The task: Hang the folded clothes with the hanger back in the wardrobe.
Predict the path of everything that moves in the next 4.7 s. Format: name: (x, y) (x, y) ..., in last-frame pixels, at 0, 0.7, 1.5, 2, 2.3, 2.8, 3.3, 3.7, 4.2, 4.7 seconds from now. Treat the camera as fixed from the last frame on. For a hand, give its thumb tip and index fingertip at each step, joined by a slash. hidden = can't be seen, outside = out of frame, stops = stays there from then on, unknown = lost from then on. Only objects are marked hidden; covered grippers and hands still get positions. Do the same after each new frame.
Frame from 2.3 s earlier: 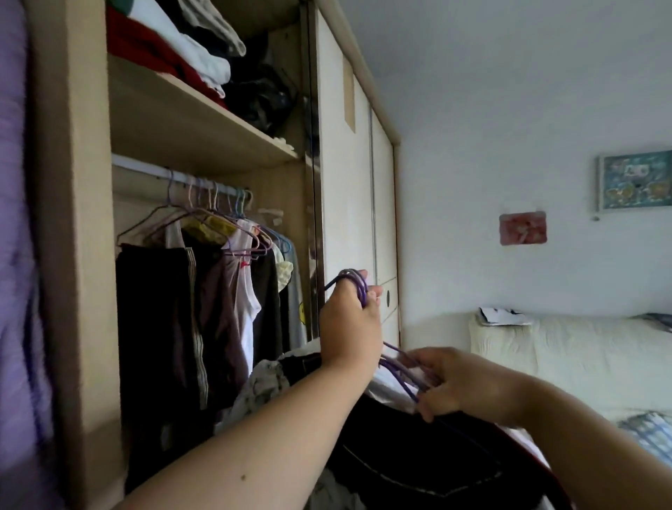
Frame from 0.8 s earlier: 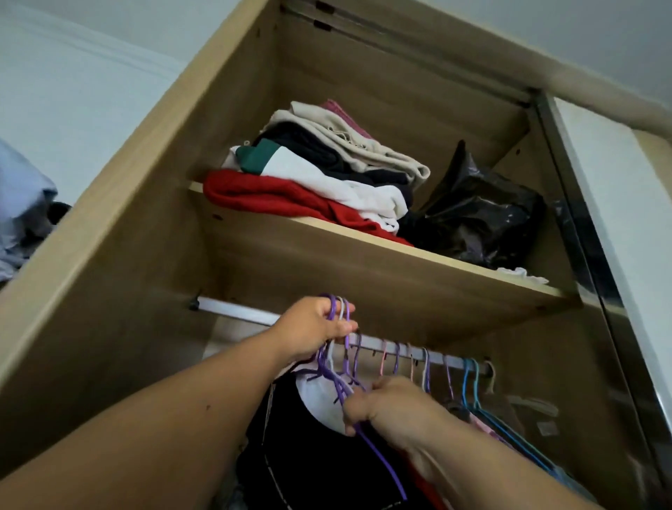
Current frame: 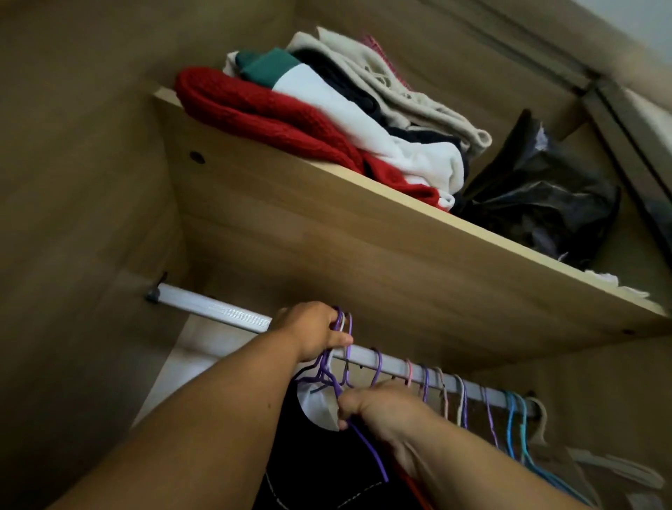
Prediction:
bunch of black and white clothes on hangers: (320, 463) (333, 508) hidden hidden hidden hidden hidden hidden hidden hidden
left hand: (354, 338)/(333, 341) (333, 354)/(319, 322) unknown
right hand: (339, 431)/(335, 424) (372, 426)/(366, 433) unknown

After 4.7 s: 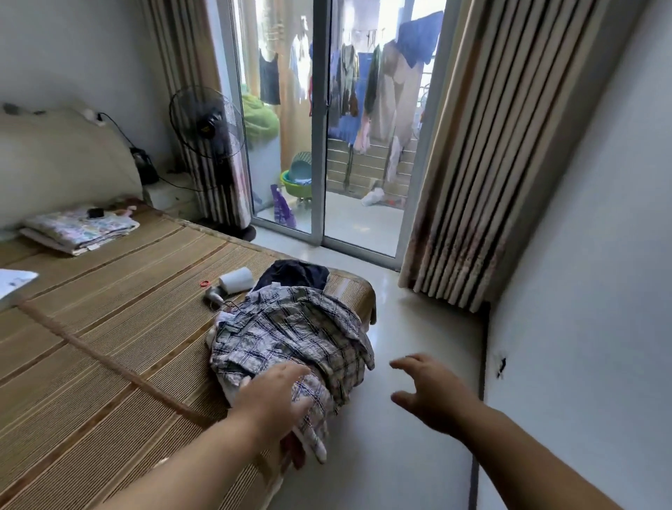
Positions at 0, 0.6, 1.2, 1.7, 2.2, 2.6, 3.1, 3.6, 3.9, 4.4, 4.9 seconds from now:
bunch of plaid, white and magenta shirts on hangers: (292, 347) (292, 347) (292, 347) (292, 347) (268, 344) (268, 332) (266, 338) (265, 309) (279, 282) (302, 209) (145, 353)
left hand: (315, 393)/(315, 366) (282, 284)/(278, 276) (254, 258)/(244, 256) (244, 296)/(233, 298) (239, 302)/(229, 303) (234, 288)/(237, 289) (235, 293)/(235, 289) (238, 260)/(238, 260) (255, 236)/(253, 238) (233, 138)/(233, 128) outside
right hand: (389, 395)/(387, 359) (319, 277)/(314, 268) (276, 253)/(264, 249) (252, 293)/(241, 288) (241, 305)/(240, 305) (241, 293)/(247, 292) (244, 300)/(249, 303) (255, 270)/(263, 270) (269, 248)/(278, 246) (256, 166)/(252, 177) (130, 309)/(110, 284)

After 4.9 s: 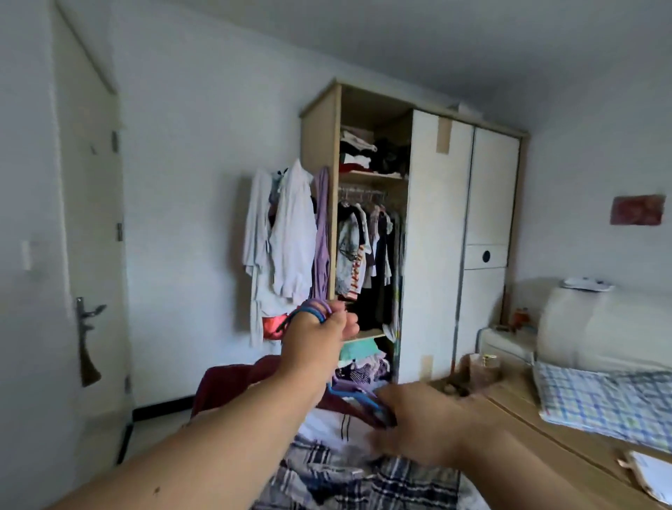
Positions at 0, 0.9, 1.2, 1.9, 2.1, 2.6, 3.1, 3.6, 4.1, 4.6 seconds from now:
bunch of plaid, white and magenta shirts on hangers: (341, 463) (283, 293) (285, 288) (325, 274) (339, 265) (366, 254) (380, 244) (368, 233) (354, 218) (344, 207)
left hand: (337, 311)/(344, 308) (282, 243)/(284, 244) (283, 247)/(286, 244) (329, 244)/(331, 240) (341, 234)/(343, 234) (365, 229)/(368, 227) (380, 223)/(382, 221) (367, 206)/(369, 205) (352, 192)/(354, 192) (340, 185)/(342, 183)
right hand: (359, 437)/(383, 424) (283, 273)/(289, 277) (285, 268)/(292, 270) (324, 257)/(329, 260) (337, 251)/(343, 253) (363, 245)/(366, 244) (381, 237)/(383, 237) (370, 218)/(372, 220) (355, 209)/(356, 207) (342, 193)/(345, 193)

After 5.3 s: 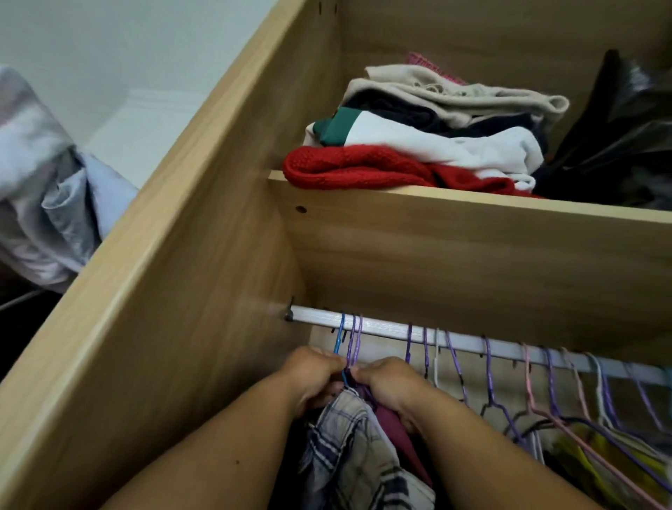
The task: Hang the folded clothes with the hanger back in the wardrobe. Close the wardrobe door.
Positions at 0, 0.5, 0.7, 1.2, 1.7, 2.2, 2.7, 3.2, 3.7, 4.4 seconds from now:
bunch of plaid, white and magenta shirts on hangers: (357, 452) (365, 457) (359, 467) outside outside outside outside outside outside hidden
left hand: (342, 365)/(346, 372) (326, 359)/(320, 360) (359, 360)/(350, 366) outside unknown
right hand: (348, 370)/(350, 387) (380, 379)/(381, 396) (406, 354)/(414, 344) outside outside outside outside outside/(588, 473) outside/(336, 432) outside/(243, 410)

